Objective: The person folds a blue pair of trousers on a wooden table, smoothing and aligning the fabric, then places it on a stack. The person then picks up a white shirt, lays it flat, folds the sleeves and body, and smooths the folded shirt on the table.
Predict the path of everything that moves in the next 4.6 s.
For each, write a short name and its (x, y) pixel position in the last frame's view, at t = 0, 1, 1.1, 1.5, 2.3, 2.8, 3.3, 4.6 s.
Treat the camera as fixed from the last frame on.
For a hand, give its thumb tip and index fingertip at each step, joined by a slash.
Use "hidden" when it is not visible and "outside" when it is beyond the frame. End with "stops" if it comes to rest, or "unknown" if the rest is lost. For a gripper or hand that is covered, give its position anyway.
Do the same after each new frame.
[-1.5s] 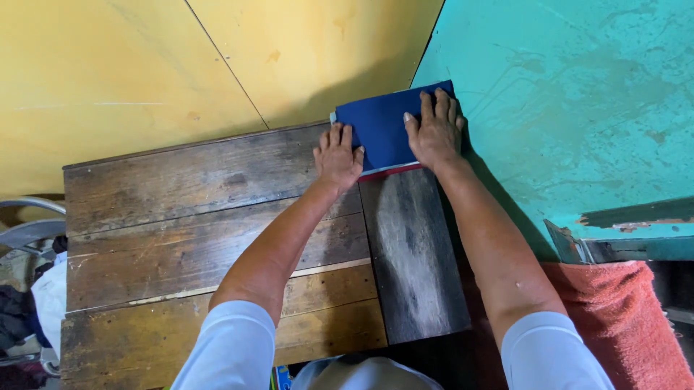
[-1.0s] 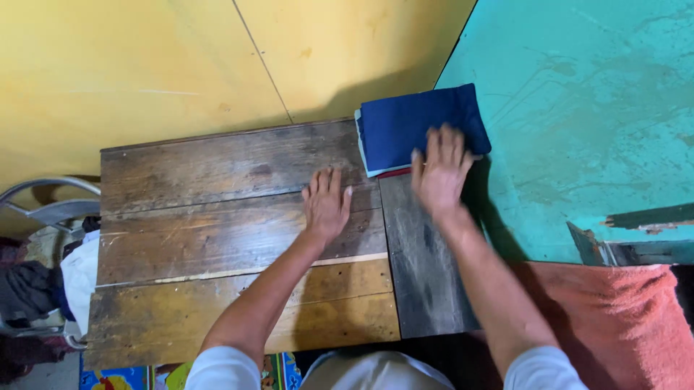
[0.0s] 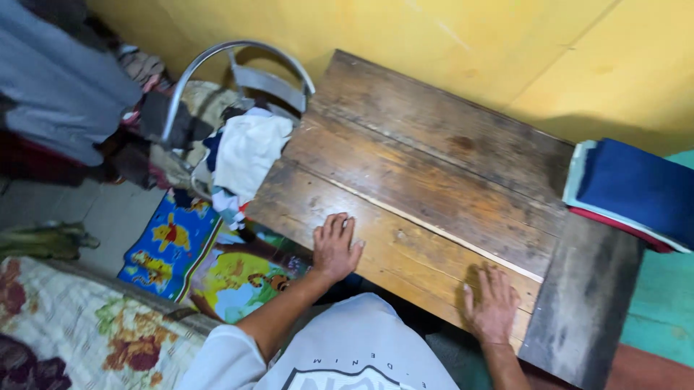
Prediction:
white polo shirt: (250, 151) (250, 151) (250, 151) (250, 151) (250, 151) (239, 146) (257, 148) (179, 131)
left hand: (362, 245)/(353, 220) (305, 284)/(295, 264) (292, 302)/(295, 299) (268, 285)/(268, 294) (257, 255)/(264, 255) (269, 176)/(272, 177) (305, 158)/(289, 151) (72, 112)/(88, 120)
right hand: (465, 287)/(476, 269) (465, 283)/(480, 267) (467, 282)/(483, 266) (461, 275)/(475, 260) (252, 178)/(259, 171) (252, 174)/(261, 173) (249, 170)/(259, 169) (251, 125)/(254, 121)

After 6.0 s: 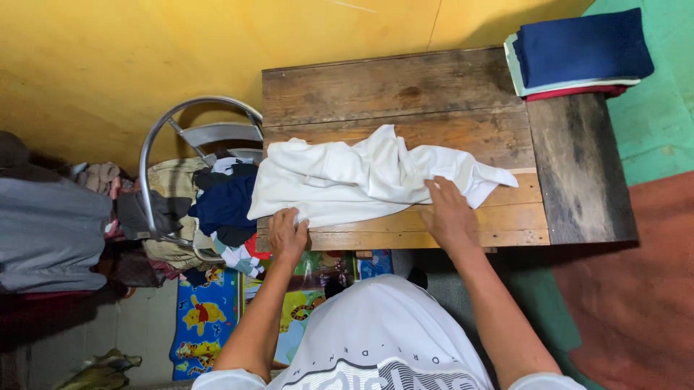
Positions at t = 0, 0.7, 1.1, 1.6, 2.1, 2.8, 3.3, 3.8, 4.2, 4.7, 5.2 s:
white polo shirt: (369, 175) (399, 166) (407, 166) (412, 168) (491, 161) (583, 79) (372, 177) (369, 175) (394, 166) (388, 162) (373, 158)
left hand: (306, 223)/(297, 212) (307, 237)/(302, 233) (305, 237)/(301, 234) (305, 241)/(302, 239) (341, 238)/(337, 234) (461, 243)/(457, 243) (448, 260)/(448, 260) (453, 249)/(451, 240) (388, 241)/(373, 228) (339, 219)/(340, 216) (293, 202)/(291, 200)
right hand: (424, 208)/(428, 180) (493, 171)/(525, 149) (468, 214)/(484, 194) (490, 195)/(494, 188) (603, 157)/(593, 155) (493, 82)/(500, 70) (426, 234)/(423, 220) (473, 220)/(475, 209) (509, 206)/(527, 175) (523, 190)/(524, 188) (509, 173)/(512, 164)

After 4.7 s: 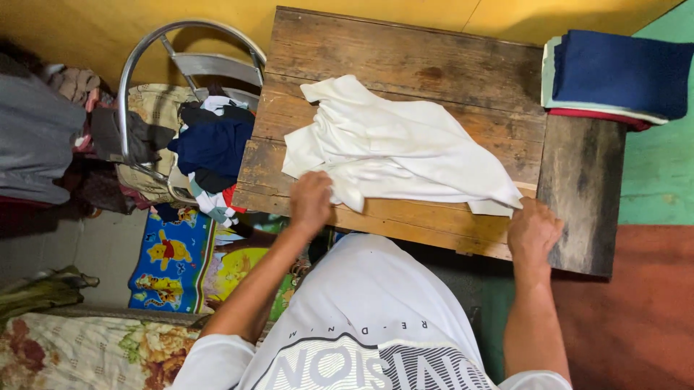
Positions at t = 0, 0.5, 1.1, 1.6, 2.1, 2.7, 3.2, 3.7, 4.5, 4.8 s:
white polo shirt: (396, 149) (384, 144) (391, 146) (389, 147) (393, 164) (393, 165) (400, 115) (400, 48) (407, 131) (407, 137)
left hand: (328, 193)/(330, 191) (284, 165)/(283, 161) (286, 159)/(257, 150) (260, 165)/(257, 151) (295, 204)/(284, 182) (273, 213)/(272, 191) (215, 65)/(222, 49) (170, 73)/(171, 49) (284, 235)/(290, 224) (268, 177)/(268, 160)
right hand: (520, 208)/(522, 206) (512, 188)/(519, 179) (502, 190)/(518, 187) (560, 199)/(557, 204) (500, 241)/(527, 218) (528, 244)/(523, 235) (587, 116)/(589, 123) unknown

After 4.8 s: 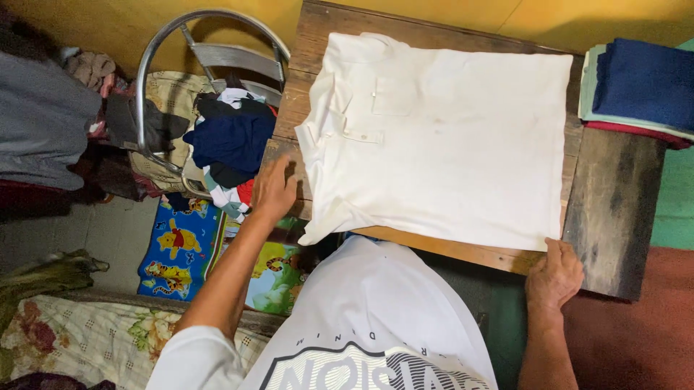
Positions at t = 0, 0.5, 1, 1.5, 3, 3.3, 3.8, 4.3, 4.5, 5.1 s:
white polo shirt: (434, 143) (434, 146) (427, 150) (436, 155) (424, 162) (421, 160) (424, 159) stops
left hand: (292, 180)/(293, 162) (292, 152)/(289, 141) (284, 172)/(276, 170) (316, 170)/(307, 141) (330, 157)/(313, 137) (330, 156)/(313, 136) stops
right hand: (556, 255)/(546, 240) (559, 256)/(549, 241) (556, 260)/(549, 244) (548, 269)/(550, 258) (373, 62)/(376, 49) (392, 33)/(398, 32) (396, 43)/(399, 44) (380, 60)/(383, 47) (391, 42)/(395, 44) (397, 39)/(397, 27)

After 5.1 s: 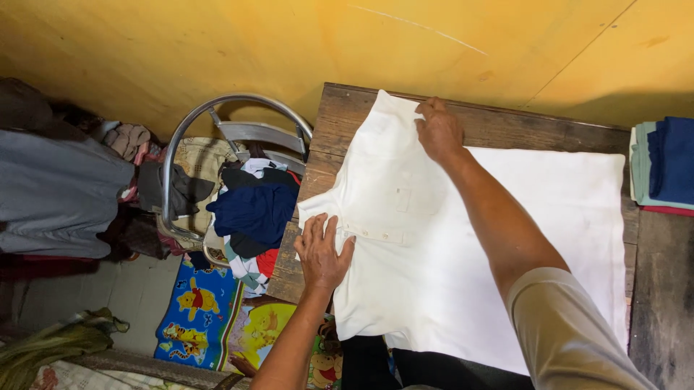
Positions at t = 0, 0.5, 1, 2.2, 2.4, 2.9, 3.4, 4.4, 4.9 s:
white polo shirt: (458, 244) (460, 242) (437, 240) (467, 240) (468, 245) (468, 246) (474, 249) (479, 253) (454, 231)
left hand: (353, 238)/(335, 219) (353, 239)/(336, 219) (351, 237)/(335, 219) (350, 239)/(335, 220) (351, 239)/(336, 221) (353, 238)/(336, 217) (353, 234)/(337, 209) (337, 305)/(315, 281) outside
right hand: (419, 119)/(419, 108) (428, 106)/(431, 93) (360, 126)/(371, 106) (527, 190)/(548, 174) (537, 249)/(563, 227) (573, 304)/(600, 291) (580, 308)/(609, 294) (398, 209)/(405, 181) (364, 164)/(369, 141)

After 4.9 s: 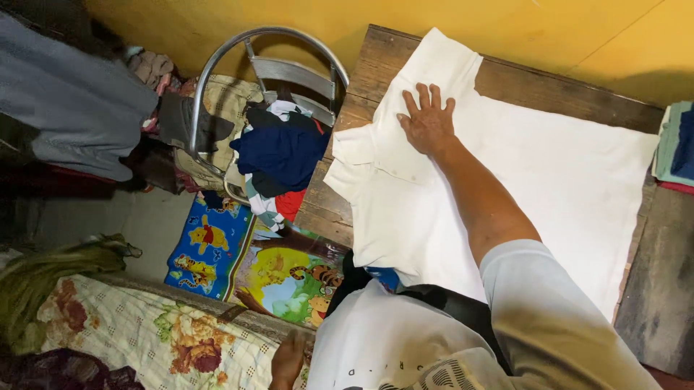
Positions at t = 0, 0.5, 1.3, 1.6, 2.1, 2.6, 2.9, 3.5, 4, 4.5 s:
left hand: (302, 334)/(296, 329) (300, 354)/(295, 357) (365, 273)/(340, 248) (366, 261)/(365, 259) (361, 270)/(354, 257) (355, 272)/(351, 266) (356, 265)/(354, 261) (354, 268)/(352, 264) (358, 233)/(352, 213) (353, 244)/(336, 231)
right hand: (400, 114)/(407, 92) (418, 114)/(429, 90) (452, 231)/(467, 205) (435, 269)/(444, 243) (438, 267)/(445, 243) (369, 198)/(374, 190) (339, 182)/(347, 177) (345, 179)/(346, 162) (401, 249)/(402, 227) (407, 258)/(410, 230)

